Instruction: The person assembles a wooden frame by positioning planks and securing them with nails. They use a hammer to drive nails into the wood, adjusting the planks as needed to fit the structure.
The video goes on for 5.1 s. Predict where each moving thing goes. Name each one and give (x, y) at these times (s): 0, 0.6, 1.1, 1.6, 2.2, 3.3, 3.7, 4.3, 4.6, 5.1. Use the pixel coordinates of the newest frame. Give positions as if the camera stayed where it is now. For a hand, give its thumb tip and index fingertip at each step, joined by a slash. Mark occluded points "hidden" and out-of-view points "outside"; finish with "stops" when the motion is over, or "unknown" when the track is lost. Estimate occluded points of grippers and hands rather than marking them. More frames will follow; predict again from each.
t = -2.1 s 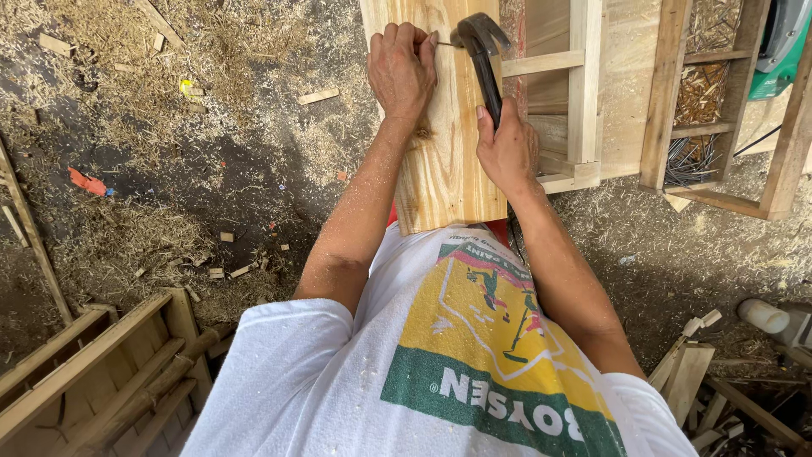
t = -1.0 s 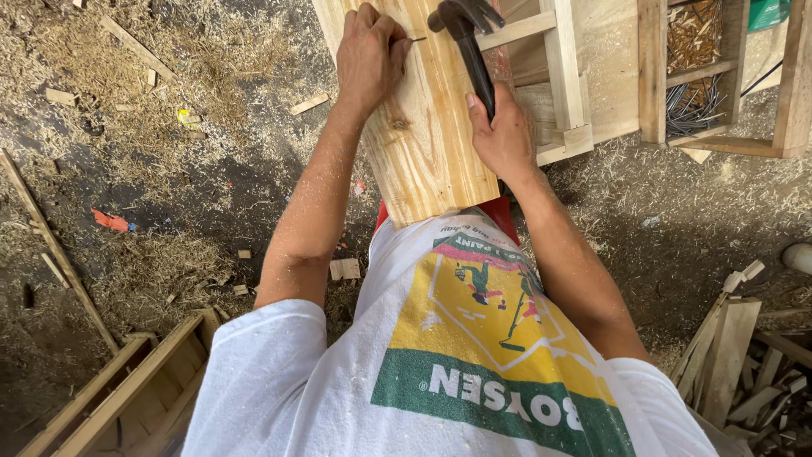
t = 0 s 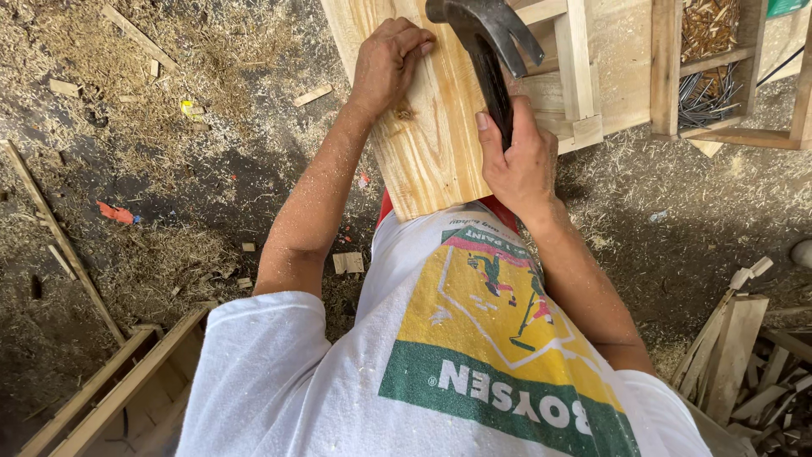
claw hammer with dark handle: (490, 70) (463, 73) (453, 68) (469, 61) (535, 91) (645, 198) (644, 88) outside outside outside
long steel nail: hidden hidden hidden hidden hidden (693, 80) outside outside outside hidden
left hand: (430, 44)/(428, 39) (428, 46)/(425, 44) (348, 46)/(335, 45) (354, 47)/(356, 49) (352, 48)/(348, 46) (707, 64)/(694, 63) outside outside outside outside
right hand: (483, 119)/(497, 115) (469, 102)/(485, 100) (455, 98)/(473, 98) (469, 103)/(484, 95) (538, 122)/(545, 132) (640, 212)/(630, 227) (615, 143)/(617, 128) outside outside outside

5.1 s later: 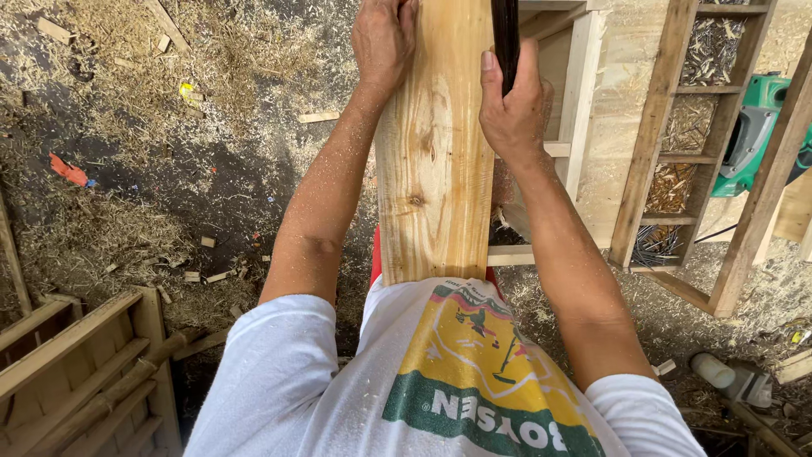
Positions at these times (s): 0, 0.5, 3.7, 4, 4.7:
claw hammer with dark handle: (505, 28) (504, 28) (476, 57) (549, 183) (574, 243)
right hand: (491, 59)/(498, 63) (489, 52)/(497, 54) (465, 95)/(471, 108) (524, 212)/(527, 209) (534, 257)/(548, 245)

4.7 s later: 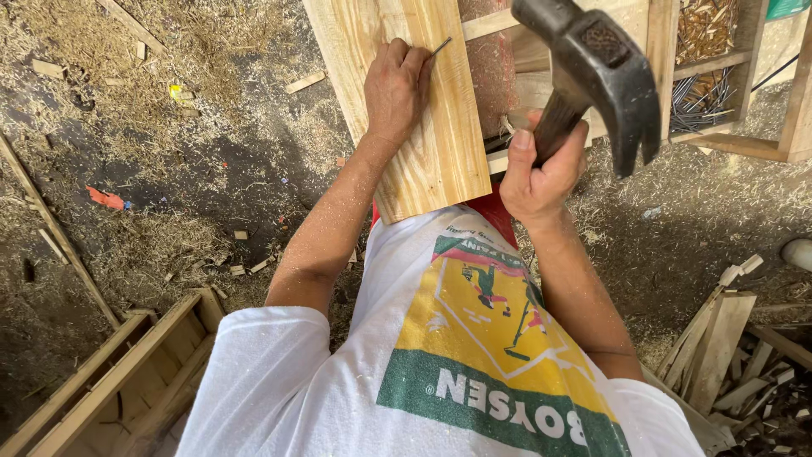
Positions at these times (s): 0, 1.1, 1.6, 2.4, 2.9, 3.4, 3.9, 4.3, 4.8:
claw hammer with dark handle: (570, 99) (483, 86) (480, 72) (427, 74) (537, 147) (584, 231) (555, 174) (501, 189) (479, 175)
long steel nail: (440, 47) (407, 59) (354, 81) (359, 77) (462, 183) (465, 176) (433, 200) (419, 186) (423, 187)
left hand: (433, 58)/(423, 58) (398, 74)/(393, 72) (353, 96)/(348, 97) (353, 92)/(347, 90) (452, 192)/(448, 185) (457, 185)/(449, 183) (427, 207)/(421, 206) (413, 197)/(406, 197) (419, 201)/(412, 203)
right hand: (523, 132)/(539, 114) (468, 122)/(488, 93) (469, 119)/(483, 117) (429, 113)/(446, 107) (527, 189)/(537, 187) (557, 254)/(572, 235) (542, 217)/(554, 218) (501, 231)/(513, 225) (485, 208)/(499, 201)

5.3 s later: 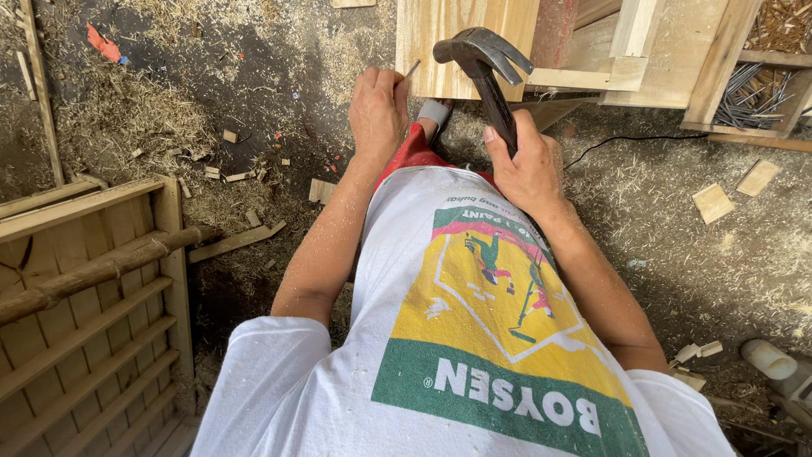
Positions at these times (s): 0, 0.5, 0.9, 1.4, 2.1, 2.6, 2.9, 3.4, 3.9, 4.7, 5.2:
claw hammer with dark handle: (492, 96) (462, 94) (583, 104) (630, 188) outside outside outside stops
long steel nail: (411, 70) (414, 73) outside (707, 12) hidden hidden hidden hidden hidden hidden hidden
wooden plank with pale streak and central knot: (548, 114) (548, 114) (548, 114) (548, 114) (548, 114) (548, 114) (548, 114) (531, 126) (520, 203) (418, 201) (521, 147)
left hand: (404, 82)/(397, 84) (404, 89)/(400, 87) outside (692, 4)/(683, 5) outside (746, 72)/(710, 84) (558, 208)/(545, 208) (427, 323)/(427, 330) (470, 283)/(486, 285) (453, 302)/(423, 273) (565, 97)/(442, 62)
right hand: (486, 129)/(499, 123) (462, 117)/(483, 110) (555, 138)/(560, 153) (582, 199)/(571, 213) (793, 182)/outside (808, 115)/outside (673, 185)/(666, 185) (552, 124)/(563, 105) (546, 221)/(533, 212) (470, 197)/(453, 162) (561, 149)/(516, 110)

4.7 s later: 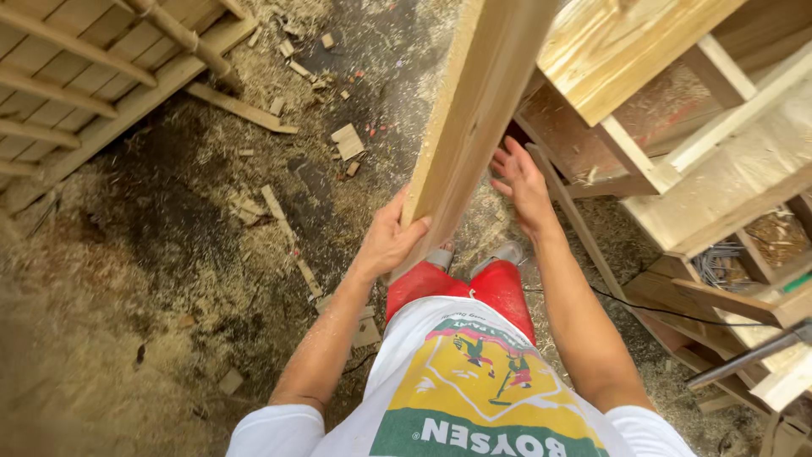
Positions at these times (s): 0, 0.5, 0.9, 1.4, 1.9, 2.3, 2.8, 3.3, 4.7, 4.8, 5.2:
wooden plank with pale streak and central knot: (472, 127) (634, 122) (646, 40) (731, 78) (745, 99) (614, 12) (601, 5) (607, 12) (759, 56) (754, 50) (746, 56)
left hand: (427, 220)/(424, 181) (715, 7)/outside outside (508, 178)/(495, 172) (579, 161)/(566, 151) (484, 84)/(475, 90) (475, 87)/(466, 91) (508, 95)/(478, 129) (587, 145)/(577, 154) stops
right hand: (510, 157)/(507, 141) (608, 161)/(585, 134) (630, 98)/(571, 83) (763, 85)/(694, 87) (795, 104)/(758, 129) (682, 150)/(702, 117) outside outside outside outside outside

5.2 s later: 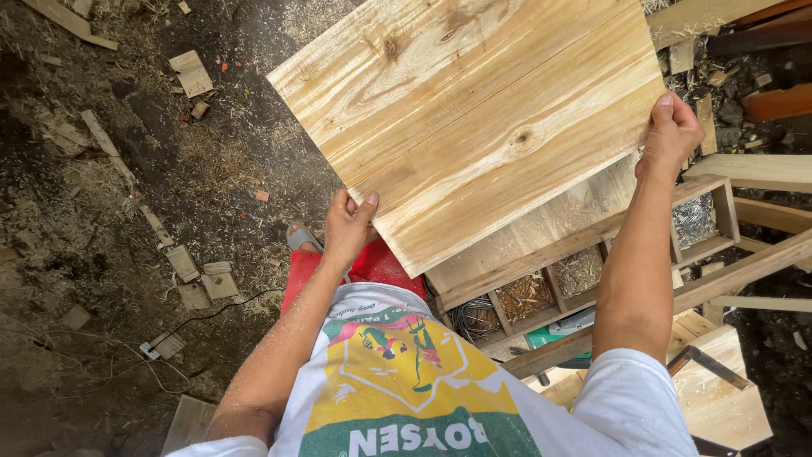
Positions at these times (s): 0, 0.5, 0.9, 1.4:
left hand: (373, 196)/(366, 197) (364, 185)/(364, 190) (354, 209)/(339, 207) (444, 64)/(439, 60)
right hand: (665, 90)/(665, 84) (667, 81)/(672, 82) (596, 220)/(599, 217) (435, 256)/(449, 251)

